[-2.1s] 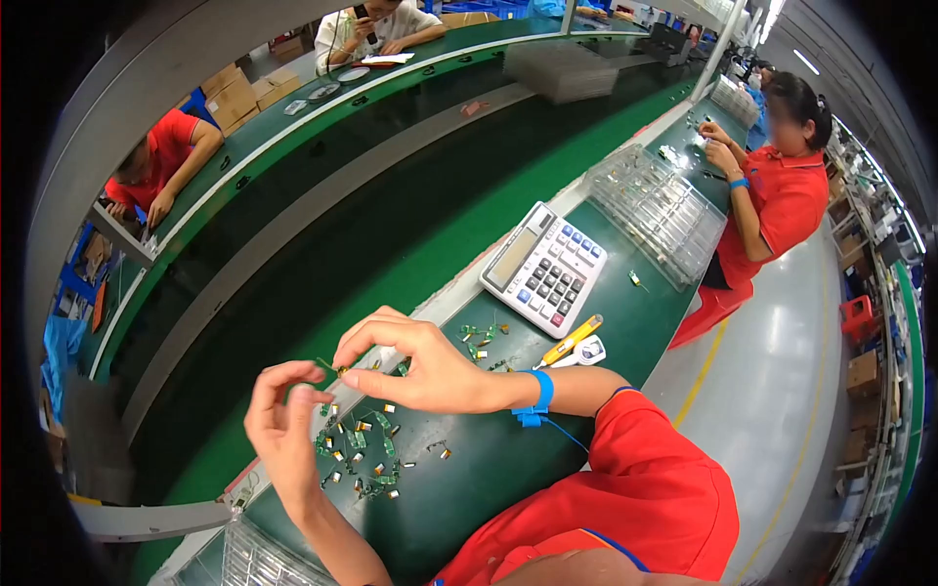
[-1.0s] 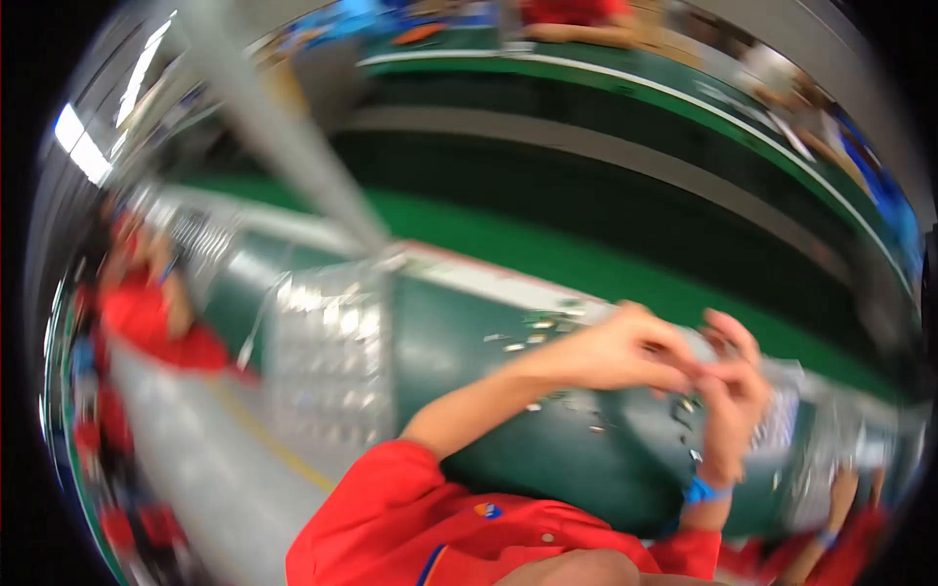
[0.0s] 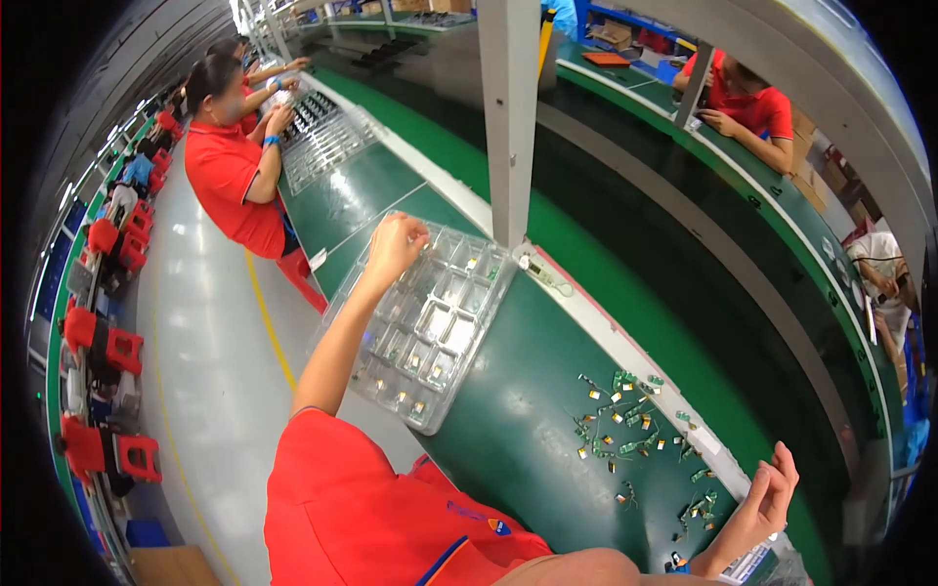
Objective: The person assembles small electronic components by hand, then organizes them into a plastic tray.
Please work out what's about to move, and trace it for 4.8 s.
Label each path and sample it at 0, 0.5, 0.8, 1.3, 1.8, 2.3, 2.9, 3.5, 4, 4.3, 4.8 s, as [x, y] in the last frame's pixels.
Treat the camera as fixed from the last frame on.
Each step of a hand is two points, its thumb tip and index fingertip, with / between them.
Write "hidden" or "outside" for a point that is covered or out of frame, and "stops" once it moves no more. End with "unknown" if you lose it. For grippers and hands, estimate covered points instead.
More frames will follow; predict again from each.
small green circuit board with battery and wire: hidden hidden hidden hidden [616, 372] [733, 405] [736, 406] [778, 356] [741, 407] stops
left hand: [423, 239]/[419, 234] [436, 229]/[423, 232] [439, 226]/[425, 232] [420, 236]/[424, 226] [604, 360]/[607, 356] [733, 392]/[732, 390] [735, 396]/[737, 400] [775, 341]/[776, 335] [740, 397]/[743, 390] stops
right hand: [762, 470]/[757, 468] [768, 464]/[761, 463] [772, 466]/[764, 464] [762, 472]/[764, 471] [764, 483]/[772, 481] [728, 421]/[746, 413] [731, 423]/[743, 421] [756, 421]/[779, 417] [741, 428]/[758, 416] [734, 434]/[750, 419] [732, 431]/[747, 418]

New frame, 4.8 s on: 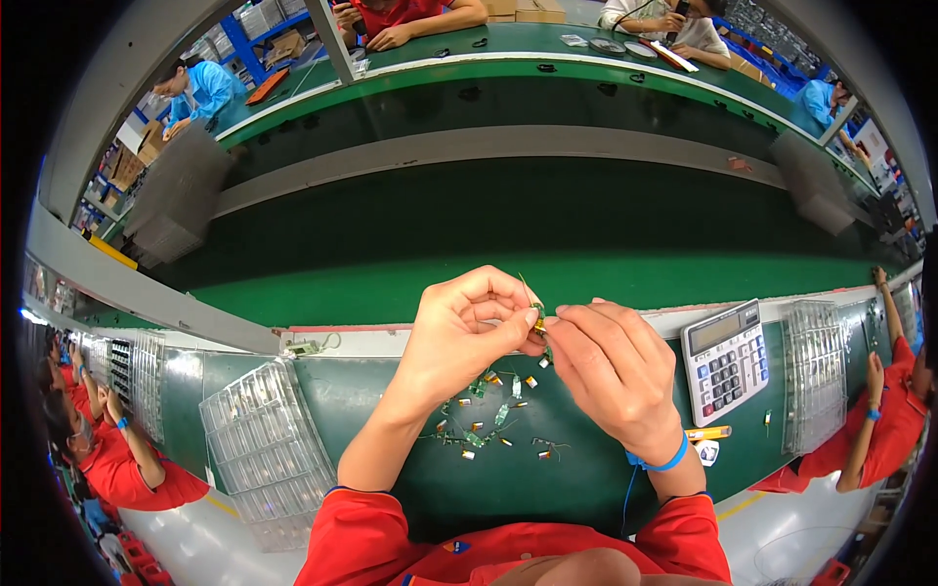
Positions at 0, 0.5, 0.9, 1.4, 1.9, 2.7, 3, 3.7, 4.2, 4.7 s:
small green circuit board with battery and wire: [539, 322] [554, 332] [558, 323] [565, 325] [563, 315] [564, 313] [570, 322] [582, 346] [595, 348] [598, 337]
left hand: [535, 313]/[530, 305] [544, 319]/[552, 307] [545, 313]/[555, 303] [547, 322]/[557, 307] [545, 312]/[562, 299] [544, 305]/[545, 285] [551, 315]/[552, 295] [570, 347]/[575, 343] [589, 356]/[585, 353] [570, 346]/[568, 333]
right hand: [569, 339]/[562, 326] [581, 338]/[571, 326] [577, 335]/[572, 324] [581, 341]/[584, 333] [570, 336]/[578, 324] [564, 323]/[588, 295] [561, 336]/[582, 307] [579, 362]/[595, 339] [584, 368]/[604, 342] [594, 353]/[614, 331]

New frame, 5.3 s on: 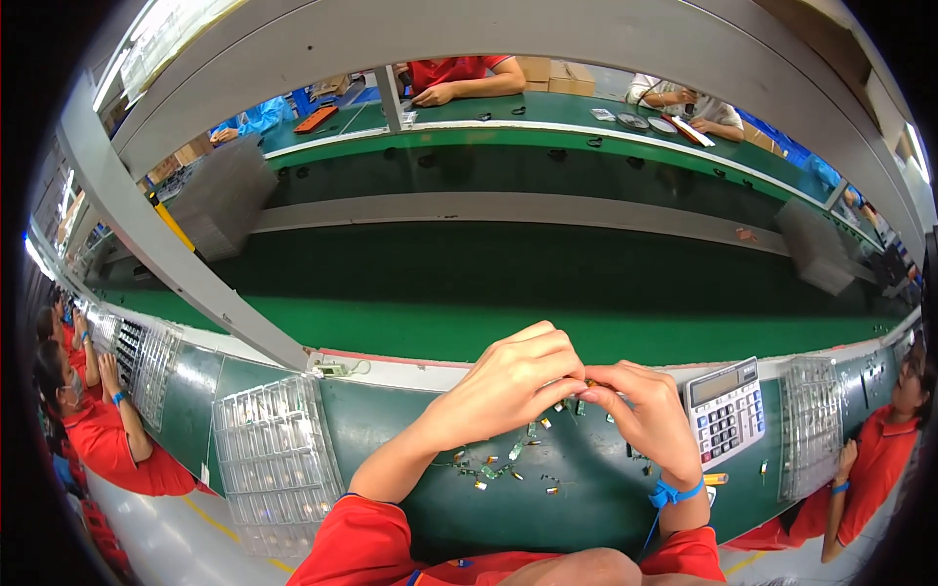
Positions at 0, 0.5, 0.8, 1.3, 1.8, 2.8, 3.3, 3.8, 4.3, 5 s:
small green circuit board with battery and wire: [585, 384] [576, 374] [565, 373] [573, 350] [581, 363] [597, 392] [559, 431] [308, 490] [355, 488] [417, 500]
left hand: [577, 390]/[574, 380] [566, 371]/[562, 363] [552, 365]/[547, 360] [555, 380]/[563, 347] [566, 399]/[565, 377] [585, 389]/[584, 370] [539, 426]/[543, 417] [304, 491]/[300, 486] [341, 493]/[338, 488] [407, 508]/[413, 505]
right hand: [588, 396]/[585, 380] [581, 381]/[583, 365] [570, 375]/[569, 362] [582, 368]/[580, 340] [585, 396]/[567, 374] [586, 419]/[614, 382] [562, 455]/[589, 429] [588, 398]/[587, 391] [410, 502]/[397, 481] [429, 504]/[409, 487]

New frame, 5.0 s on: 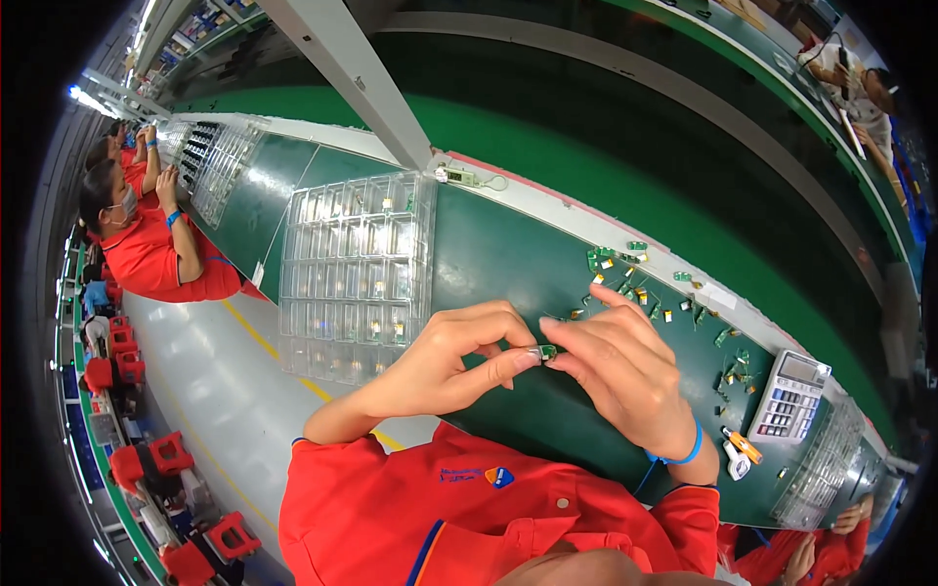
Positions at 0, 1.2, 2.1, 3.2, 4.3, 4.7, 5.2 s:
small green circuit board with battery and wire: [544, 353] [546, 375] [552, 370] [493, 332] [325, 192] [366, 205] hidden
left hand: [526, 359]/[529, 358] [532, 378]/[534, 385] [535, 389]/[533, 369] [467, 331]/[461, 325] [321, 197]/[314, 191] [351, 207]/[365, 199] [549, 307]/[551, 292]
right hand: [554, 363]/[552, 336] [557, 386]/[546, 360] [564, 385]/[556, 361] [535, 353]/[533, 309] [626, 312]/[626, 287] [635, 318]/[634, 299] [717, 298]/[725, 278]

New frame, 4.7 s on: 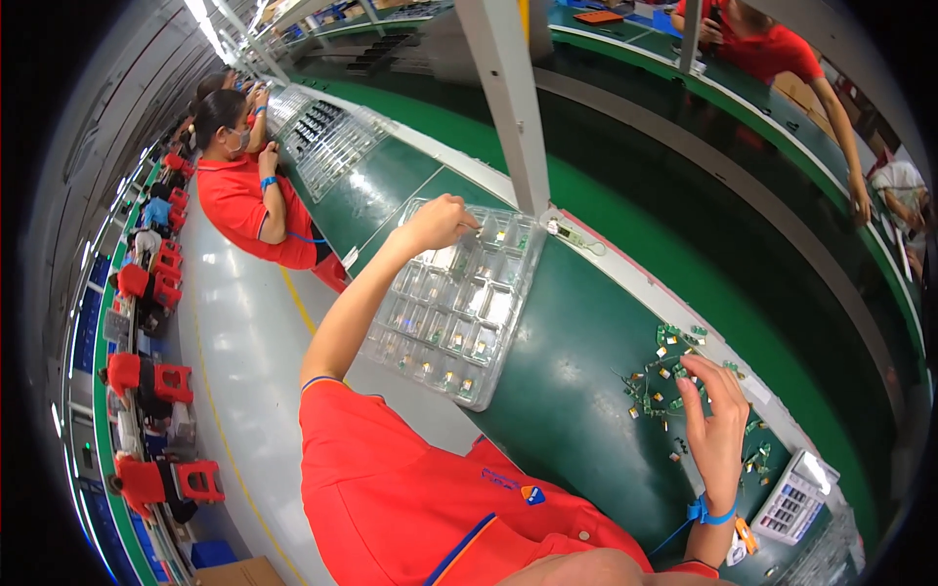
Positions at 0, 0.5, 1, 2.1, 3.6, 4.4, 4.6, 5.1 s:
small green circuit board with battery and wire: hidden [633, 380] [638, 361] [760, 362] [771, 364] [761, 368] stops
left hand: [461, 229]/[475, 226] [615, 362]/[620, 350] [622, 363]/[628, 349] [747, 340]/[755, 328] [768, 356]/[775, 330] [764, 333]/[758, 336] [764, 340]/[763, 343] [758, 356]/[757, 355]
right hand: [688, 381]/[691, 365] [757, 375]/[766, 359] [751, 391]/[761, 380] [755, 373]/[766, 351] [766, 382]/[779, 369] [755, 388]/[768, 377] [758, 388]/[772, 377] [761, 388]/[774, 382]

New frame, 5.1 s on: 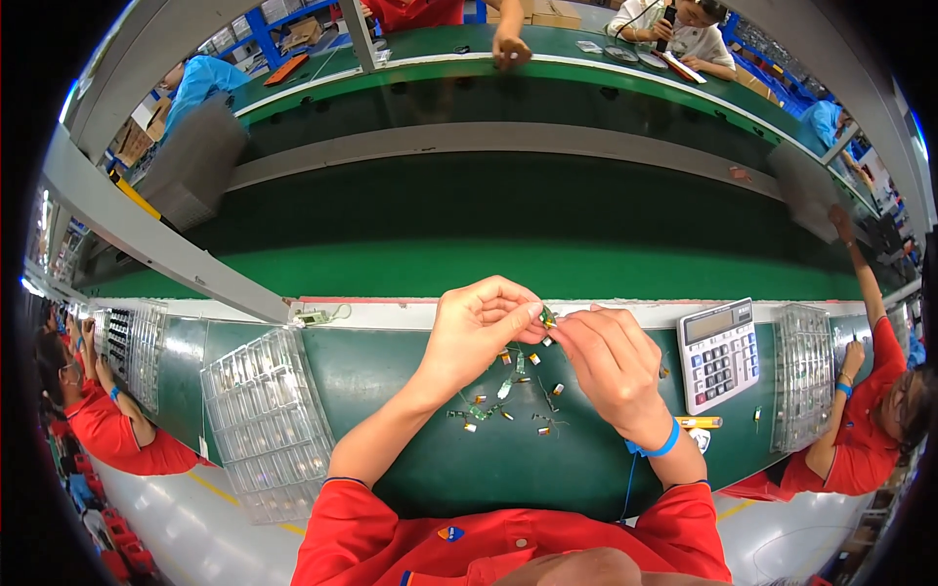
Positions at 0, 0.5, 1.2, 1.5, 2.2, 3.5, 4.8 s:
small green circuit board with battery and wire: [547, 316] [551, 319] [553, 321] [557, 321] [564, 331] [549, 334] [521, 350]
left hand: [535, 309]/[538, 305] [538, 315]/[543, 307] [544, 329]/[545, 314] [542, 320]/[543, 305] [539, 332]/[549, 315] [542, 327]/[541, 325] [511, 353]/[504, 352]
right hand: [566, 333]/[569, 324] [567, 331]/[575, 324] [560, 332]/[567, 323] [551, 338]/[565, 308] [562, 347]/[571, 318] [563, 345]/[574, 321] [535, 381]/[539, 358]

